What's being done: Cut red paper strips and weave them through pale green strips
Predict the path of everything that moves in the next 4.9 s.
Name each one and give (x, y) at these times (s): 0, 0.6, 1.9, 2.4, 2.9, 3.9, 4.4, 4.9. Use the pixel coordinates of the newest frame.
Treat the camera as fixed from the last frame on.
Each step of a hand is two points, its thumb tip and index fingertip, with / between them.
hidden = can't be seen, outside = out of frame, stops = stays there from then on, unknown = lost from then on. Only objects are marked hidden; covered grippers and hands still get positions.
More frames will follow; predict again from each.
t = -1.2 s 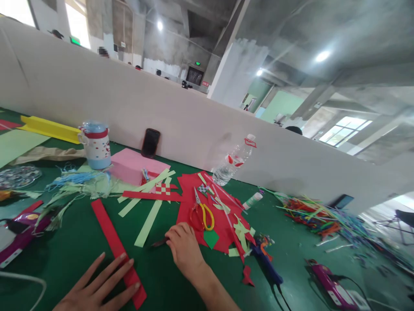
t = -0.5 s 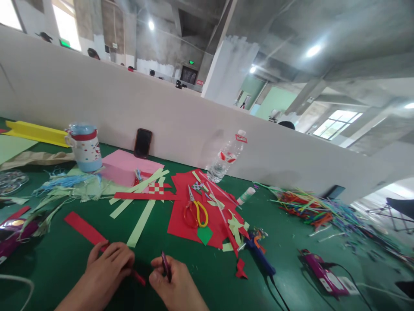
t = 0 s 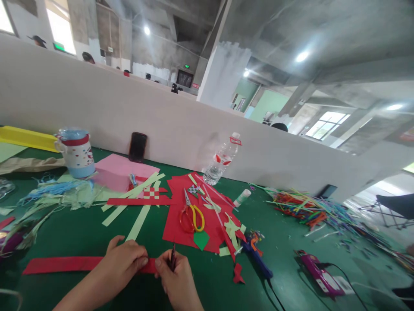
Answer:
long red paper strip: (94, 264) (93, 266) (130, 258) (140, 269) (103, 276) (106, 274) (106, 274) (93, 283)
purple craft knife: (173, 258) (173, 256) (201, 248) (200, 262) (163, 286) outside (183, 303) outside
left hand: (145, 255)/(141, 271) (147, 259)/(141, 273) (131, 250)/(129, 264) (100, 254)/(99, 264) (124, 310)/(143, 290) outside/(148, 295) outside/(149, 300) outside/(147, 305)
right hand: (155, 256)/(157, 269) (154, 256)/(158, 266) (187, 240)/(188, 253) (190, 264)/(196, 277) (162, 293)/(163, 289) outside/(155, 299) (178, 308)/(173, 288) outside/(181, 305)

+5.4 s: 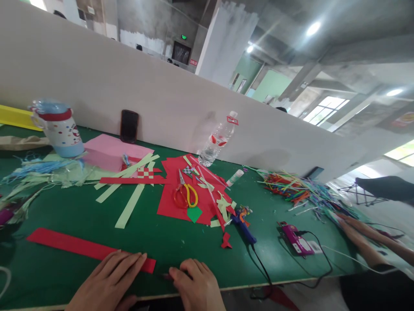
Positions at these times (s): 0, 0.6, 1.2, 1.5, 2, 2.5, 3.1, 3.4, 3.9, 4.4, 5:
purple craft knife: (177, 278) (174, 277) (173, 275) (172, 267) (172, 265) (171, 263) (168, 260) (167, 260) (167, 259) (166, 256) (162, 256)
left hand: (138, 286)/(147, 258) (138, 286)/(147, 259) (137, 288)/(147, 259) (135, 288)/(150, 267) (135, 288)/(149, 267) (130, 284)/(149, 267) (130, 286)/(149, 268) (132, 285)/(149, 267) (143, 295)/(150, 268) (137, 286)/(150, 267) (140, 289)/(149, 265)
right hand: (177, 274)/(170, 271) (175, 274)/(167, 271) (173, 274)/(167, 268) (176, 269)/(168, 261) (170, 262)/(167, 258) (169, 257)/(166, 255) (166, 256)/(165, 252) (165, 255)/(163, 253) (165, 255)/(163, 253) (164, 252)/(162, 250) (160, 252)/(157, 250)

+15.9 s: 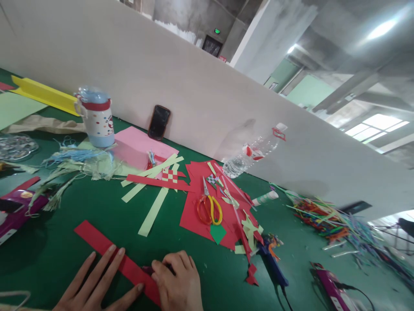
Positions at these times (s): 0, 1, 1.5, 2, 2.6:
long red paper strip: hidden hidden (120, 273) outside (135, 253)
purple craft knife: (158, 270) (157, 267) (192, 252) (207, 261) (178, 280)
right hand: (157, 269)/(153, 264) (155, 267)/(153, 263) (198, 254)/(191, 245) (209, 261)/(199, 250) (162, 301)/(157, 287)

